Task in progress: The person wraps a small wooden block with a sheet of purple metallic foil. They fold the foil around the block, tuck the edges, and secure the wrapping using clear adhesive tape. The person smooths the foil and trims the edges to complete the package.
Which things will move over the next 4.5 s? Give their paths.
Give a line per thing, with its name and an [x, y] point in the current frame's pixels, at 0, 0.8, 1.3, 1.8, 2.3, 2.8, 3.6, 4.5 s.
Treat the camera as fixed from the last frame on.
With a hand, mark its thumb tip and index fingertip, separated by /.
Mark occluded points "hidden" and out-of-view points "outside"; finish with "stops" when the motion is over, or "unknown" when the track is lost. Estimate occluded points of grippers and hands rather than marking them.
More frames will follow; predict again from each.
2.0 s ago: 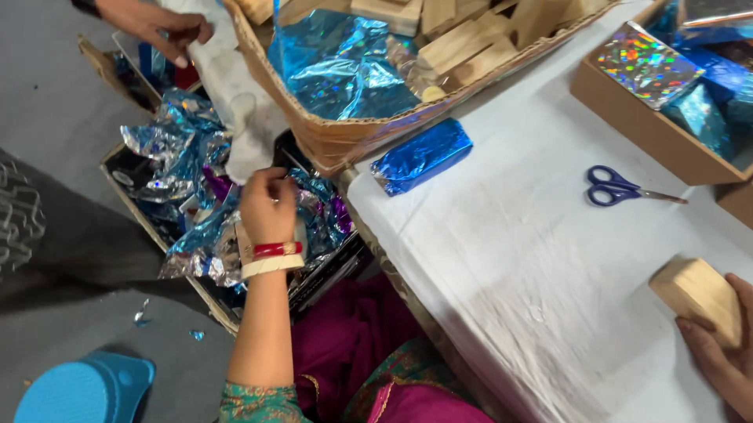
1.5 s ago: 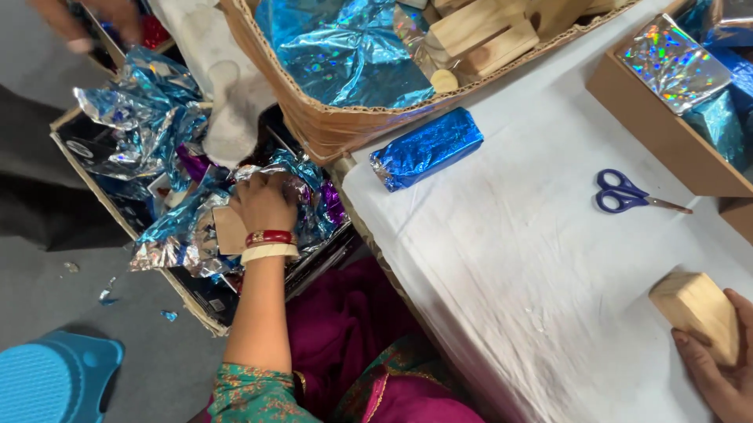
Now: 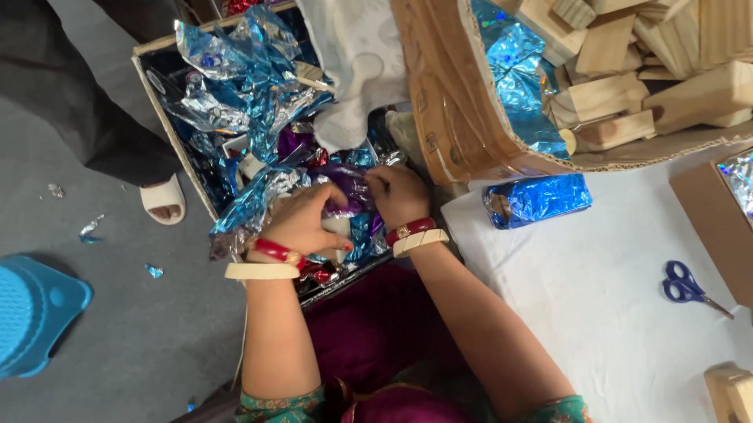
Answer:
purple foil sheet with silver back: [346, 188] [510, 229] outside outside outside outside outside outside
left hand: [348, 248]/[340, 206] [395, 184]/[378, 157] outside outside outside outside outside outside
right hand: [366, 179]/[370, 172] [692, 226]/[671, 218] outside outside outside outside outside outside

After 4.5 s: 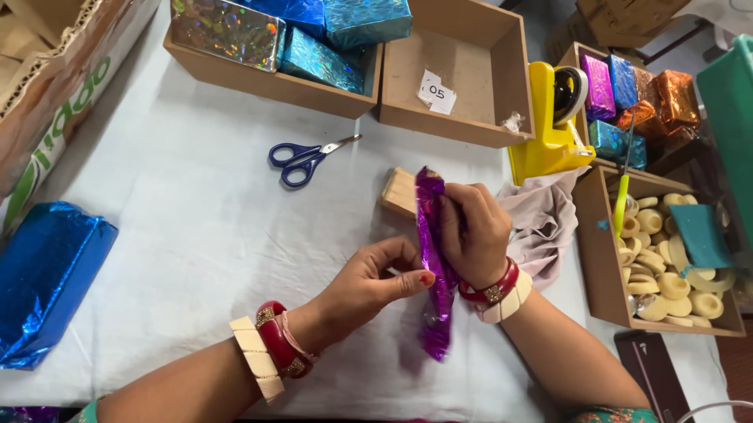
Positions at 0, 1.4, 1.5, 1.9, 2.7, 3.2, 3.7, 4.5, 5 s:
purple foil sheet with silver back: [434, 258] [388, 203] [391, 200] [425, 213] [398, 209] [384, 198] [381, 194] [392, 209] [388, 212]
left hand: [428, 279]/[423, 276] [306, 159]/[298, 160] [313, 156]/[303, 155] [358, 210]/[361, 203] [326, 182]/[329, 188] [325, 168]/[316, 171] [337, 173]/[317, 186] [380, 214]/[401, 187] [375, 253]/[353, 162]
right hand: [447, 196]/[447, 190] [476, 182]/[469, 177] [479, 177]/[470, 175] [494, 182]/[498, 172] [490, 170]/[482, 171] [466, 190]/[466, 181] [443, 221]/[452, 180] [376, 258]/[393, 174] [409, 252]/[424, 167]

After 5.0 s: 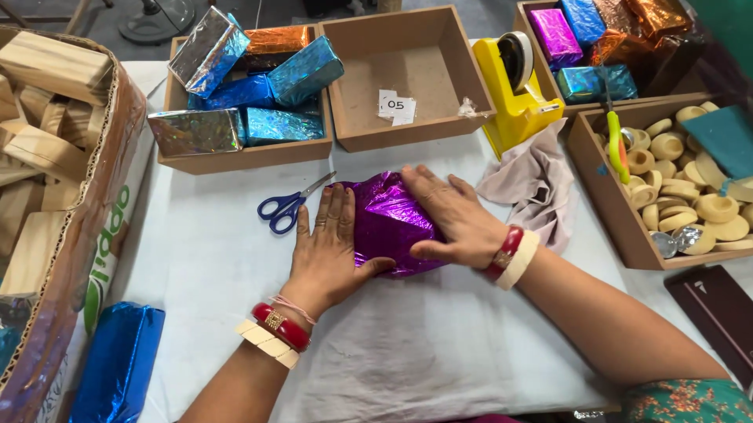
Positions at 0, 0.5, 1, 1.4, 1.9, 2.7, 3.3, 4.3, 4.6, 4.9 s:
purple foil sheet with silver back: [388, 223] [405, 223] [392, 228] [384, 266] [371, 274] [369, 245] [401, 260] [405, 292] [404, 293] [413, 284]
left hand: [392, 263]/[346, 189] [403, 273]/[353, 183] [397, 260]/[334, 175] [399, 284]/[389, 293] [367, 264]/[365, 273] [358, 284]/[359, 289] [353, 309]/[349, 315] [421, 365]/[410, 297] [421, 368]/[414, 307] [429, 360]/[418, 290]
right hand: [413, 255]/[407, 173] [433, 197]/[428, 194] [436, 200]/[437, 191] [452, 307]/[436, 295] [438, 314]/[425, 299] [451, 241]/[448, 236] [463, 285]/[446, 278] [406, 243]/[401, 236] [402, 233]/[404, 229] [447, 170]/[447, 165]

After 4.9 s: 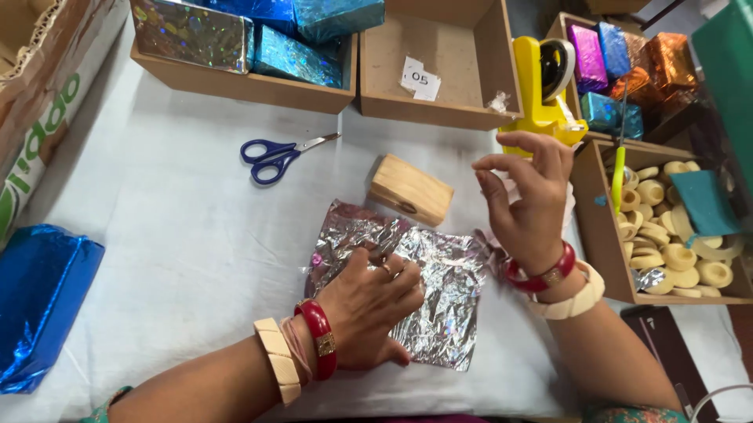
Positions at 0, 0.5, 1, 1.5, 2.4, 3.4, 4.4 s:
small wooden block: [412, 189] [427, 179] [406, 233] [398, 252] [396, 249] [400, 262] [406, 262]
purple foil sheet with silver back: [406, 282] [403, 290] [391, 271] [382, 264] [390, 274] [392, 281] [394, 274]
left hand: [410, 365]/[409, 289] [410, 365]/[419, 276] [378, 280]/[369, 197] [355, 203]/[341, 158] [374, 269]/[371, 210] [388, 289]/[386, 254] [381, 286]/[380, 259]
right hand: [478, 172]/[481, 166] [437, 216]/[454, 160] [433, 264]/[423, 219] [419, 281]/[415, 226] [410, 290]/[409, 210] [417, 258]/[408, 244] [424, 237]/[420, 234]

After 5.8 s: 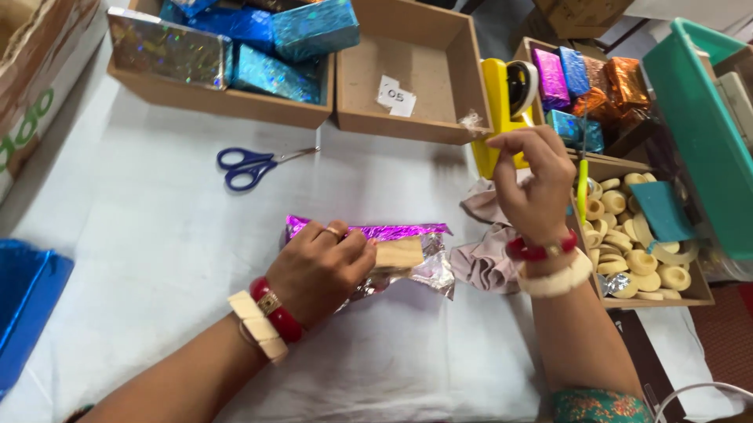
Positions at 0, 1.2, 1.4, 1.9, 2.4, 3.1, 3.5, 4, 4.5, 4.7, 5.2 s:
small wooden block: [394, 254] [385, 276] [377, 268] [379, 250] [369, 252] [370, 252] [373, 247] [379, 246] [378, 244] [376, 243] [367, 235]
purple foil sheet with silver back: [382, 249] [378, 267] [373, 261] [376, 245] [363, 247] [369, 243] [372, 242] [378, 240] [375, 240] [374, 238] [362, 227]
left hand: [365, 267]/[367, 244] [369, 309]/[364, 255] [359, 299]/[365, 248] [349, 264]/[351, 245] [302, 243]/[329, 226] [359, 280]/[370, 234] [357, 267]/[360, 254] [356, 263]/[360, 260] [359, 263]/[360, 261] [356, 262]/[351, 264] [322, 216]/[321, 204]
right hand: [509, 152]/[500, 141] [396, 291]/[383, 237] [393, 280]/[380, 238] [393, 266]/[389, 218] [396, 262]/[393, 233] [398, 267]/[395, 241] [396, 267]/[394, 240] [400, 249]/[408, 258] [400, 251]/[411, 258] [399, 256]/[402, 256] [387, 264]/[384, 229]

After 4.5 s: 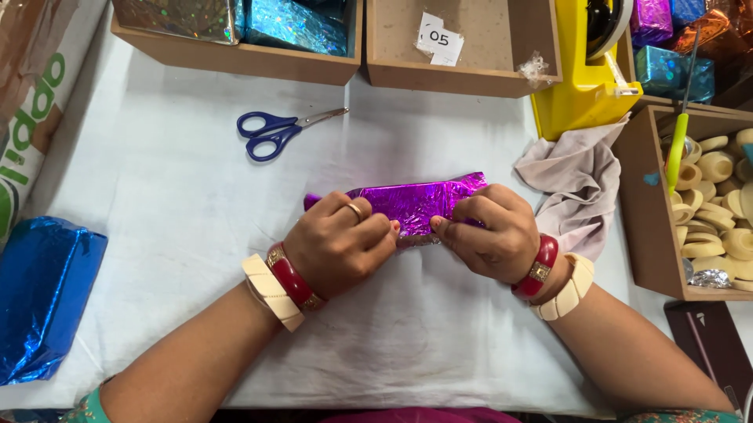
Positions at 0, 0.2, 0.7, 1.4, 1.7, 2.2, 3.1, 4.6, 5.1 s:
small wooden block: [409, 214] [408, 212] [398, 202] [381, 160] [382, 165] [391, 162] [397, 177] [388, 187] [389, 190]
purple foil sheet with silver back: [407, 208] [407, 206] [395, 193] [392, 173] [388, 157] [392, 149] [393, 153] [382, 161] [381, 163]
left hand: [388, 233]/[388, 231] [385, 231]/[379, 233] [351, 178]/[351, 165] [352, 166]/[335, 137] [336, 156]/[325, 112] [335, 206]/[345, 161] [357, 179]/[346, 169] [409, 255]/[431, 198] [414, 266]/[428, 207]
right hand: [435, 223]/[446, 231] [433, 227]/[437, 227] [420, 235]/[418, 197] [395, 179]/[430, 147] [426, 206]/[438, 164] [415, 220]/[420, 200] [427, 194]/[446, 189] [418, 168]/[411, 162] [416, 151]/[407, 144]

